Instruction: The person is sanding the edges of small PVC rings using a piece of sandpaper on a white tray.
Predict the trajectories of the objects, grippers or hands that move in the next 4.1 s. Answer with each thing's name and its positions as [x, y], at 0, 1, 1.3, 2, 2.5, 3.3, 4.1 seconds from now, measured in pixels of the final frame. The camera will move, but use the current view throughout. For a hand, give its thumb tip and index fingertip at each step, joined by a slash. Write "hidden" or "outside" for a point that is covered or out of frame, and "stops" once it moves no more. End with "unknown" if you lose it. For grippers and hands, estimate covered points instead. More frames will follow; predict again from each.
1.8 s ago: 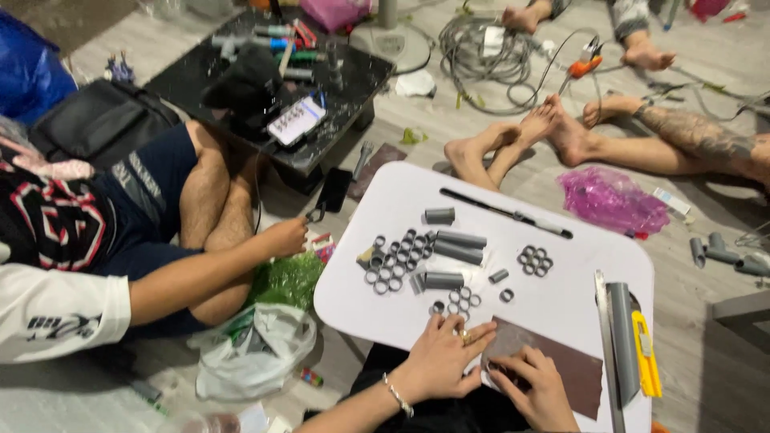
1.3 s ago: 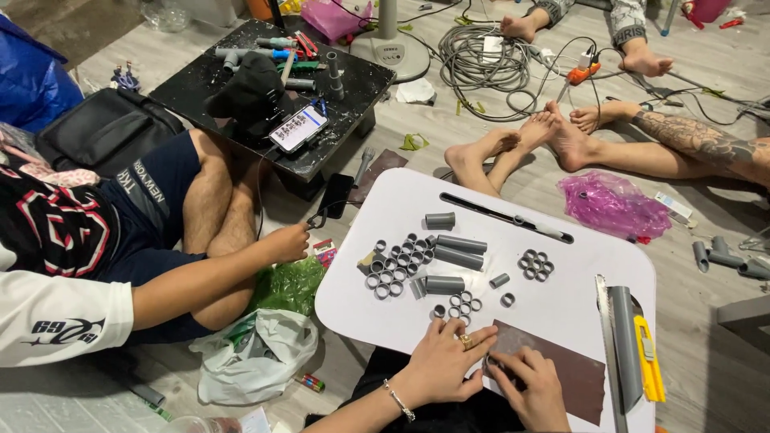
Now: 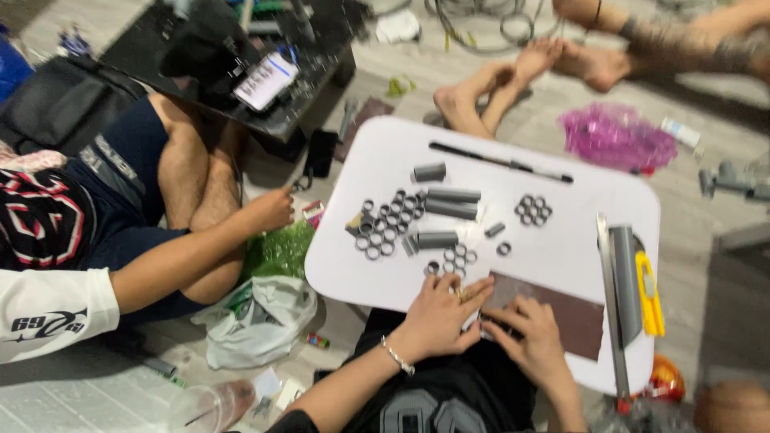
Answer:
left hand: [477, 325]/[488, 283] [477, 346]/[492, 307] stops
right hand: [485, 330]/[484, 316] [495, 341]/[496, 333] [495, 342]/[495, 335] [484, 349]/[485, 340] [487, 341]/[486, 331] [495, 343]/[496, 337] [483, 342]/[485, 336]

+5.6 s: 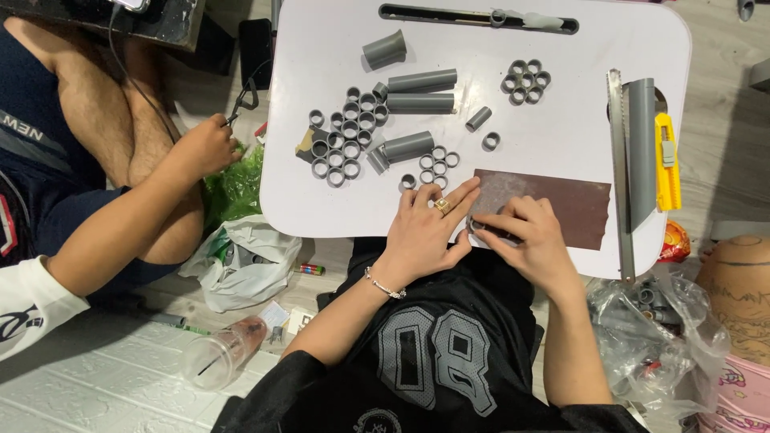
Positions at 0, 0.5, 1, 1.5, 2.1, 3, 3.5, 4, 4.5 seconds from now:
small gray PVC ring: [476, 224] [492, 197] [486, 192] [483, 189] [486, 197] [485, 198] [492, 183] [488, 197] [486, 197]
left hand: [463, 232]/[478, 187] [464, 232]/[480, 188] [473, 228]/[475, 207] [477, 227]/[476, 206] [479, 226]/[474, 210] [479, 227]/[476, 213] [479, 227]/[478, 212] stops
right hand: [477, 230]/[478, 221] [494, 206]/[492, 196] [487, 200]/[488, 192] [486, 196]/[485, 185] [488, 202]/[487, 192] [487, 204]/[489, 193] [492, 190]/[490, 180] [492, 204]/[489, 193] [494, 201]/[489, 193]

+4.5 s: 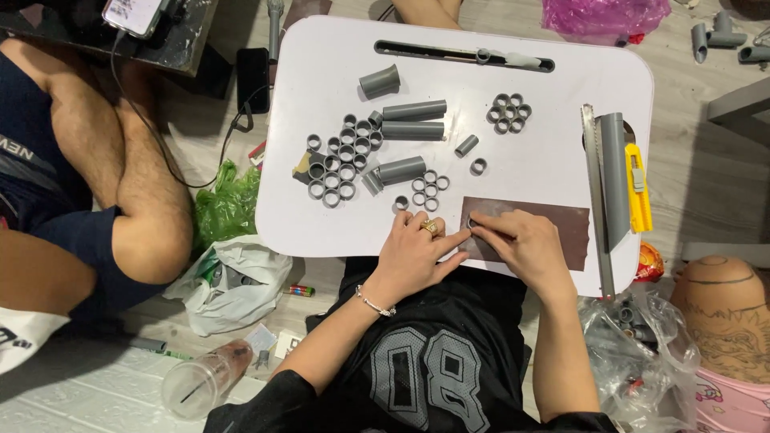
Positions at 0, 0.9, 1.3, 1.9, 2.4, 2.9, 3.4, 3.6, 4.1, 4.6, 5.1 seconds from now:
small gray PVC ring: [473, 224] [472, 214] [469, 213] [473, 195] [470, 212] [471, 208] [473, 202] [469, 214] [472, 192] [472, 200] [485, 199]
right hand: [480, 227]/[475, 220] [476, 218]/[471, 208] [473, 220]/[470, 209] [473, 204]/[469, 192] [474, 219]/[471, 208] [476, 214]/[471, 205] [474, 211]/[470, 202] [470, 222]/[469, 214] [473, 200]/[469, 191] [473, 209]/[469, 199] [484, 204]/[484, 195]

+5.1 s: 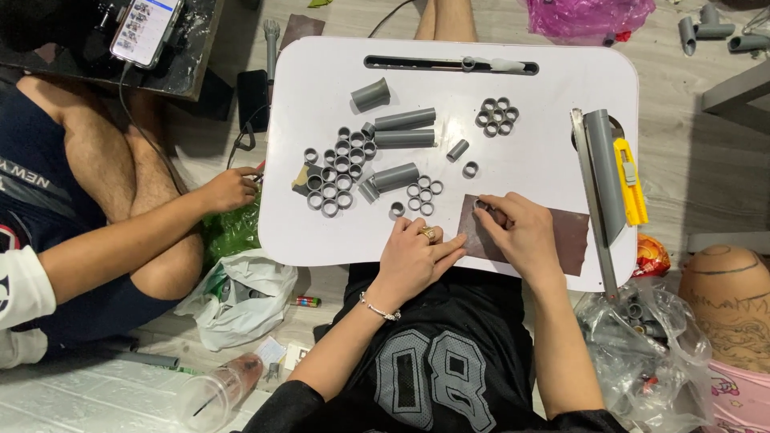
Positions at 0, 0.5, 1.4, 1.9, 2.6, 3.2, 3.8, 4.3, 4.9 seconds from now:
small gray PVC ring: [481, 206] [483, 208] [503, 227] [482, 215] [482, 221] [479, 227] [477, 220] stops
left hand: [463, 249]/[466, 239] [464, 251]/[465, 241] [458, 250]/[460, 239] [457, 247]/[458, 239] [457, 247]/[456, 238] [456, 249]/[458, 232] [466, 247]/[459, 228] stops
right hand: [480, 210]/[479, 202] [477, 214]/[480, 203] [508, 231]/[508, 209] [480, 221]/[488, 209] [480, 229]/[486, 212] [476, 232]/[479, 221] [473, 228]/[477, 217] [473, 221]/[480, 213] [471, 222]/[476, 213]

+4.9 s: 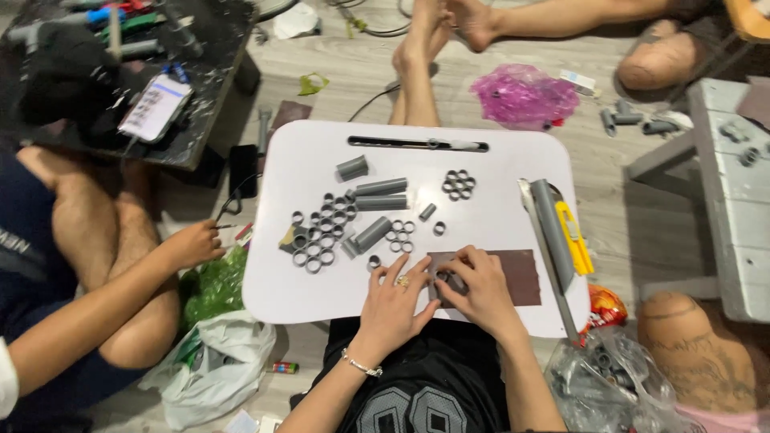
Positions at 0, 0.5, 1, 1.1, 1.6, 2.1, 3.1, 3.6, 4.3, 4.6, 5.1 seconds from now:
small gray PVC ring: [443, 274] [447, 270] [440, 275] [447, 278] [434, 283] [437, 280] [456, 288] [471, 292] [466, 301] [473, 302] [466, 307]
left hand: [438, 301]/[428, 281] [438, 302]/[426, 270] [438, 302]/[429, 272] [438, 302]/[428, 271] [436, 310]/[426, 269] [434, 313]/[424, 270] stops
right hand: [437, 280]/[441, 272] [443, 280]/[446, 263] [436, 280]/[439, 272] [441, 282]/[445, 273] [434, 286]/[436, 280] [439, 285]/[437, 277] [458, 294]/[457, 279] [479, 295]/[470, 279] [468, 309]/[465, 287] [475, 309]/[473, 291] [470, 312]/[470, 295]

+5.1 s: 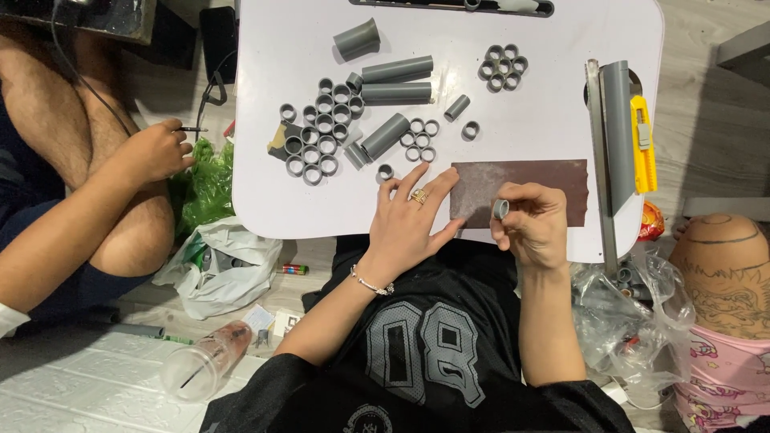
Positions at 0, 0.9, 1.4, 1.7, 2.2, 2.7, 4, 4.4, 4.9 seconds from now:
small gray PVC ring: [500, 209] [487, 182] [475, 189] [472, 190] [478, 183] [484, 177] [476, 160] [477, 165] hidden
left hand: [460, 217]/[457, 173] [461, 218]/[457, 173] [462, 218]/[457, 174] [461, 217]/[456, 174] [464, 213]/[460, 166] [468, 200]/[461, 151] [467, 199]/[464, 152] [467, 203]/[460, 154] [494, 211]/[497, 173]
right hand: [504, 216]/[507, 195] [482, 186]/[489, 177] [482, 197]/[483, 181] [472, 195]/[469, 183] [473, 190]/[479, 178] [481, 190]/[484, 178] [469, 164]/[474, 156] [475, 173]/[482, 157] [530, 178]/[541, 135]

